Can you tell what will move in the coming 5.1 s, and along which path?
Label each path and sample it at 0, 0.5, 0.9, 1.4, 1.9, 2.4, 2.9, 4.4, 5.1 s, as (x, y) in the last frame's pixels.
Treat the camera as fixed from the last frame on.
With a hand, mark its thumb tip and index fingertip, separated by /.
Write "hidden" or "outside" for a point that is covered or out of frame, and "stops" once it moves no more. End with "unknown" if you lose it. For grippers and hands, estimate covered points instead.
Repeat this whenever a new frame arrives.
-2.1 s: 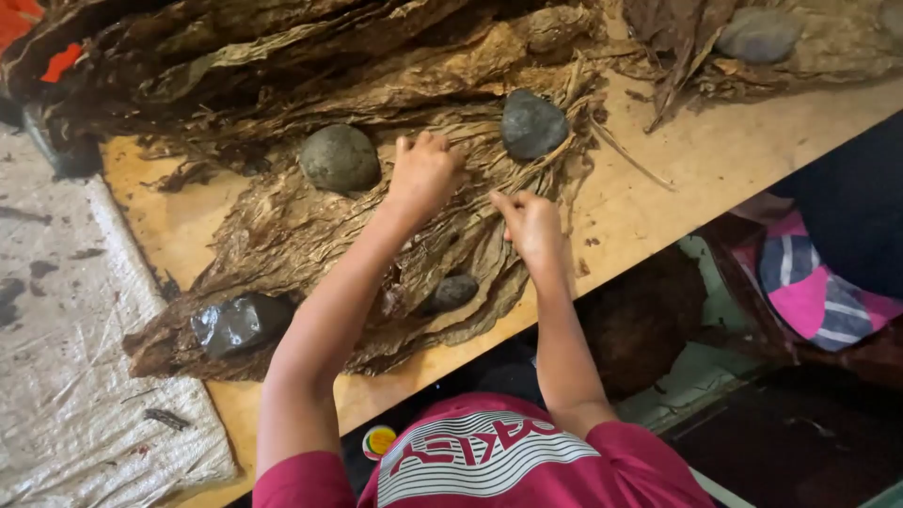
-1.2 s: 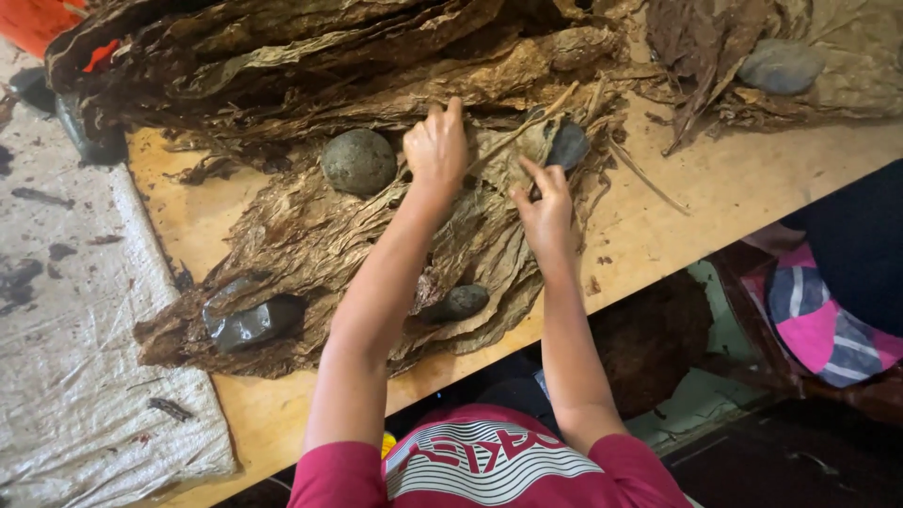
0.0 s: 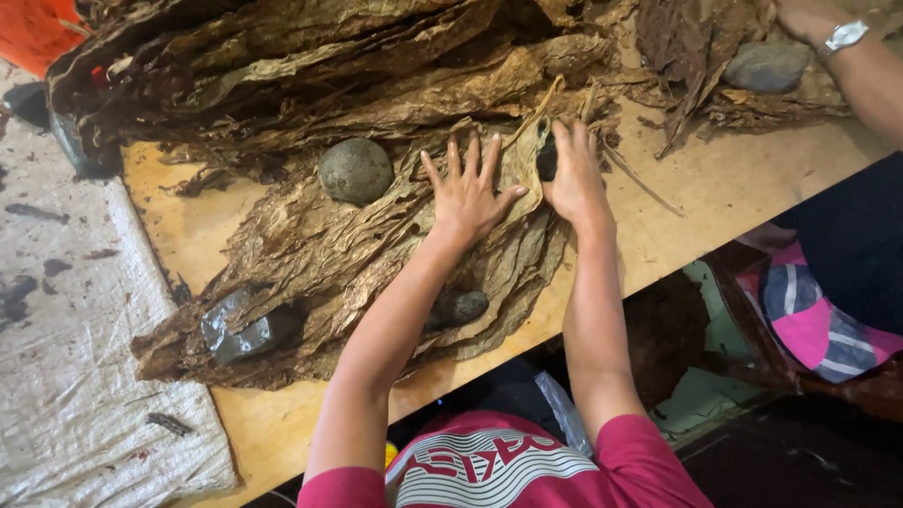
blue-gray rounded triangular stone: (550, 155) (603, 125) (537, 143) (525, 153) stops
small dark oblong stone: (460, 308) (460, 308) (460, 308) (460, 308) (460, 308) (460, 308) (460, 308) (460, 308) (514, 285)
light tan tobacco leaf: (416, 243) (412, 243) (415, 250) (415, 250) (401, 262) (392, 245) (398, 239) (400, 249) (401, 257)
left hand: (527, 189)/(497, 138) (530, 201)/(503, 142) (530, 205)/(484, 134) (452, 178)/(462, 160) (397, 221)/(377, 218) (343, 152)/(335, 151) (340, 152)/(331, 151) (444, 287)/(455, 277) (444, 300)/(461, 287)
right hand: (544, 187)/(553, 126) (566, 153)/(631, 114) (513, 180)/(557, 125) (523, 186)/(546, 133) (457, 267)/(435, 253) (468, 270)/(449, 263) (492, 298)/(470, 292) (469, 310)/(469, 303) (496, 313)/(528, 265)

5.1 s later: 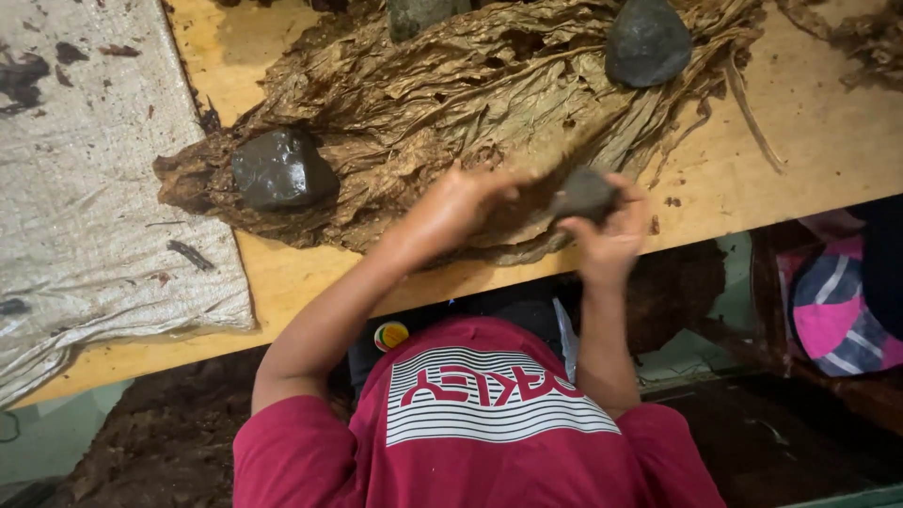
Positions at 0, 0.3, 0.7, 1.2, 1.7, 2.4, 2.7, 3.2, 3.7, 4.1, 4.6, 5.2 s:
round greenish-gray stone: (426, 13) (426, 13) (426, 13) (426, 13) (422, 15) (623, 36) (553, 70) (488, 62) (457, 13) (456, 21) stops
small dark oblong stone: (584, 196) (627, 177) (530, 166) (530, 176) stops
light tan tobacco leaf: (473, 130) (471, 134) (466, 122) (465, 144) (466, 138) (472, 136) (459, 126) (446, 126) (448, 122) (444, 108) (432, 119) (432, 115)
left hand: (505, 193)/(528, 183) (512, 232)/(539, 208) (522, 265)/(529, 218) (443, 77)/(428, 72) (448, 92)/(430, 78) (484, 69)/(478, 62) (452, 6)/(441, 3) outside outside (356, 75)/(351, 58) (324, 99)/(327, 65) (297, 64)/(301, 52)
right hand: (561, 221)/(614, 175) (611, 193)/(667, 156) (511, 187)/(544, 141) (459, 40)/(458, 15) (421, 62)/outside (591, 76)/outside (531, 104)/(584, 21) (479, 101)/(490, 17) (454, 57)/outside (401, 217)/(392, 154) (400, 220)/(382, 185) (378, 230)/(364, 197)

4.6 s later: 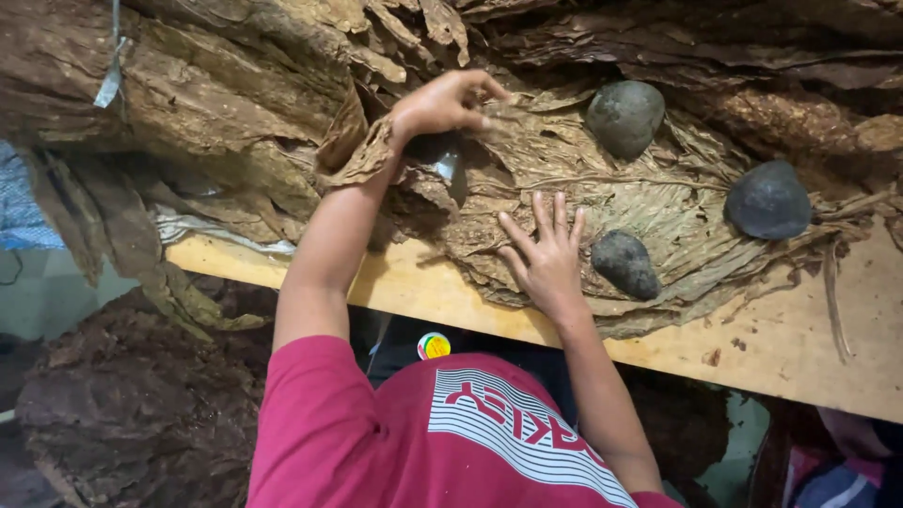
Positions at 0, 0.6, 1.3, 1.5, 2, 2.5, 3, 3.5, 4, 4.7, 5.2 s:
shiny black blocky stone: (440, 162) (440, 162) (440, 162) (440, 162) (427, 172) (453, 171) (479, 123) (498, 134) stops
light tan tobacco leaf: (567, 181) (566, 178) (575, 180) (577, 183) (565, 183) (563, 179) (571, 179) (559, 184) (563, 188) (567, 192) (584, 209)
left hand: (491, 128)/(504, 104) (483, 94)/(489, 86) (469, 117)/(496, 88) (457, 120)/(479, 90) (449, 121)/(479, 85) (449, 141)/(470, 85) (433, 151)/(448, 122) (478, 235)/(482, 213) (473, 241)/(470, 233) (436, 242)/(439, 230) (415, 332)/(407, 328)
right hand: (499, 249)/(500, 214) (481, 249)/(483, 216) (487, 178)/(509, 133) (498, 173)/(512, 134) (431, 204)/(426, 144) (446, 207)/(466, 155) (465, 162)/(491, 109) (511, 266)/(530, 243) (507, 335)/(501, 346) (493, 274)/(493, 263) (497, 294)/(522, 283)

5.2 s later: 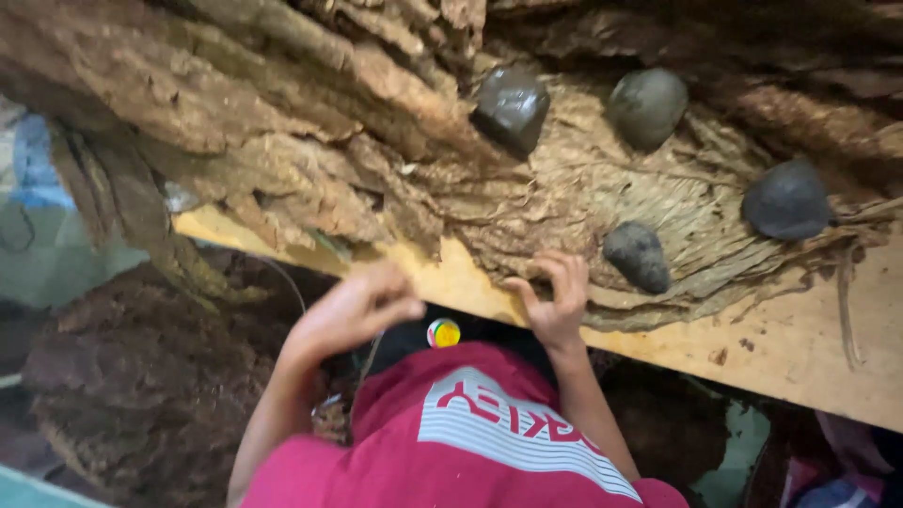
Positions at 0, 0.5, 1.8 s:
small container with yellow lid: (443, 333) (443, 333) (378, 298)
left hand: (422, 310)/(414, 306) (431, 334)/(435, 312) (384, 316)/(370, 283)
right hand: (505, 280)/(530, 270) (520, 275)/(535, 261) (545, 286)/(549, 278)

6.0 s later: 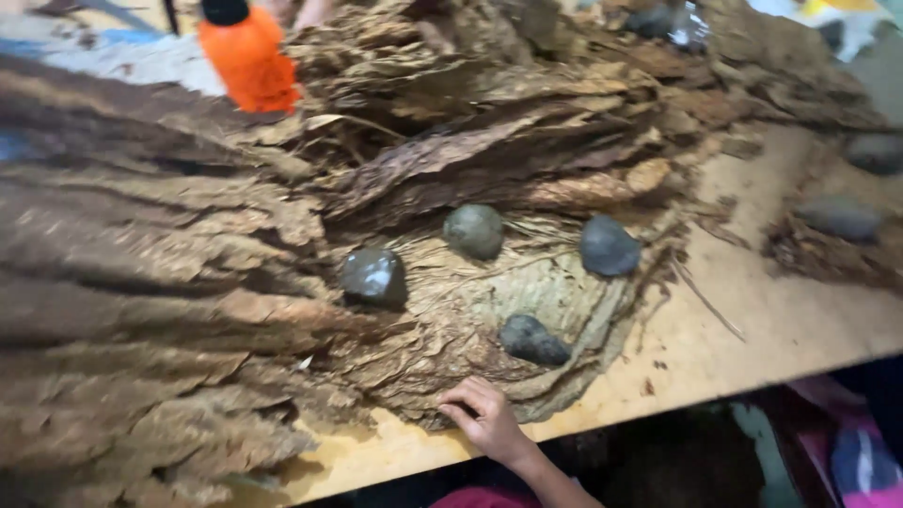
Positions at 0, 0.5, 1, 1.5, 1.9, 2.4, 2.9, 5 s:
long dark brown tobacco leaf: (473, 152) (473, 152) (473, 152) (460, 157) (454, 146) (444, 160) (415, 168) (500, 335)
right hand: (440, 407)/(440, 403) (446, 404)/(445, 401) (527, 170)/(524, 162) (544, 142)/(544, 132) (555, 143)/(544, 139) (552, 184)/(520, 129) (429, 167)/(428, 151) (695, 299)/(674, 273)

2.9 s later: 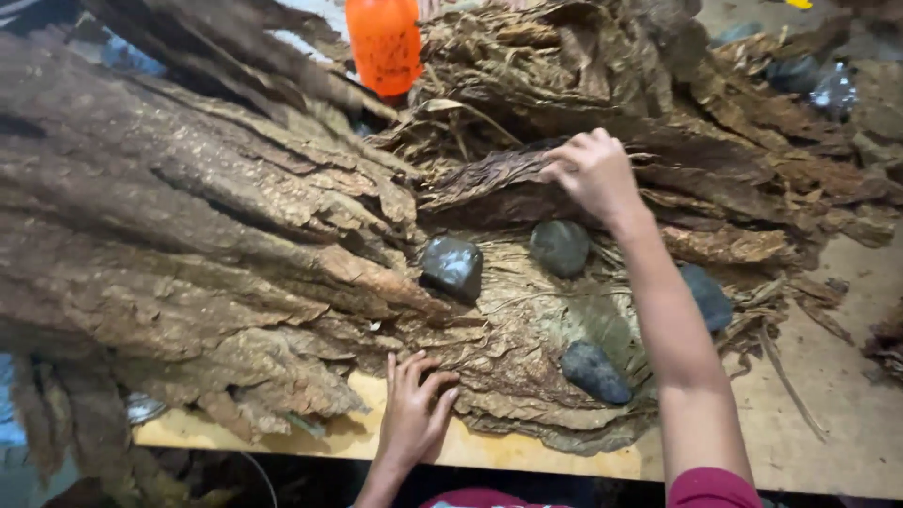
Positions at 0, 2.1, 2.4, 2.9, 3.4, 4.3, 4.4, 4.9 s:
long dark brown tobacco leaf: (529, 169) (575, 355) (554, 357) (534, 352) (547, 350) (568, 328) (576, 322) (546, 319)
left hand: (455, 392)/(455, 378) (520, 357)/(515, 365) (491, 351)/(469, 333) (507, 393)/(467, 351) (558, 325)/(557, 320) (567, 242)/(570, 227) (570, 246)/(580, 230) (632, 325)/(642, 300)
right hand: (544, 171)/(548, 155) (809, 378)/(787, 345) (740, 428)/(705, 354) (629, 368)/(637, 357) (602, 346)/(635, 332) (630, 398)/(665, 368) (631, 395)/(662, 361) (633, 330)/(643, 336)

